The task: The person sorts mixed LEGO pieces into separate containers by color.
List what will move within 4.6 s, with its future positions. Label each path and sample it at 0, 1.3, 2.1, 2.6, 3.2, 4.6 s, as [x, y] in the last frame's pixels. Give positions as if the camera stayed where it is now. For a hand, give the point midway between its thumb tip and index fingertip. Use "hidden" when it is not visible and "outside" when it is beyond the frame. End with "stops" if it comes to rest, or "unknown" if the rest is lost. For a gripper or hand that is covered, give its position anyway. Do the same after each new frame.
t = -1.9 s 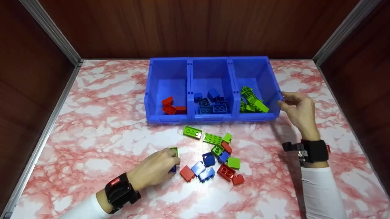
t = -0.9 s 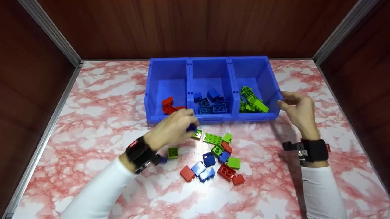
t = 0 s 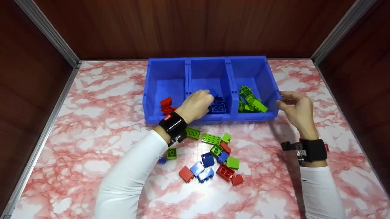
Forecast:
green square brick: [172, 154] [172, 154] [173, 154] [199, 131] [239, 116] [246, 109]
left hand: [210, 105] [186, 149] [179, 153] [206, 136] [244, 119] [238, 112]

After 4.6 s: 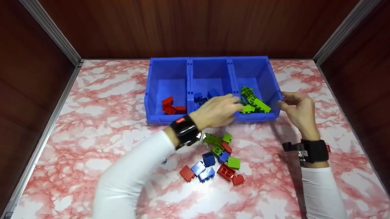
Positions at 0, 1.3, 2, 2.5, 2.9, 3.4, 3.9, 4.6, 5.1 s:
long green brick: hidden [197, 137] [231, 121] [257, 108] [262, 107] [265, 109] [266, 110] [259, 108] [259, 108]
left hand: [239, 112] [201, 137] [235, 123] [259, 107] [265, 100] [264, 103] [265, 105] [251, 107] [211, 100]

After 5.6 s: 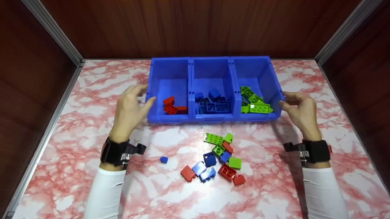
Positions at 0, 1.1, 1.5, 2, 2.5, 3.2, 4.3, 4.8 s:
small green brick: [229, 138] [229, 138] [229, 138] [228, 139] [231, 139] [255, 99] [250, 88] [249, 88]
left hand: [156, 91] [151, 100] stops
right hand: [284, 96] [279, 95] [242, 123] [231, 139] [234, 141] [254, 103] [252, 89] [245, 93]

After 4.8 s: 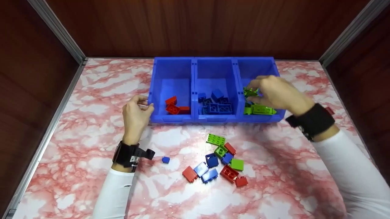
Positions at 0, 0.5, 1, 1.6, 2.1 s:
flat green studded plate: [216, 140] [216, 140] [207, 139] [210, 135] [230, 116]
right hand: [249, 95] [220, 128] [214, 139] [213, 136] [228, 122]

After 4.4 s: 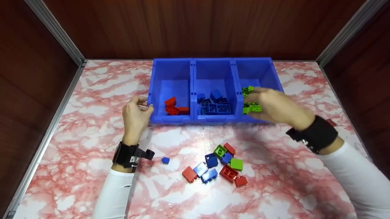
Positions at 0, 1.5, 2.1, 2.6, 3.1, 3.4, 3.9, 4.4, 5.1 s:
green square brick: [236, 164] [244, 156] [251, 140] [250, 139] [253, 131] [259, 116] [259, 92] [259, 92] [258, 98]
right hand: [249, 109] [248, 158] [255, 143] [248, 140] [249, 135] [256, 118] [257, 95] [258, 93] [258, 93]

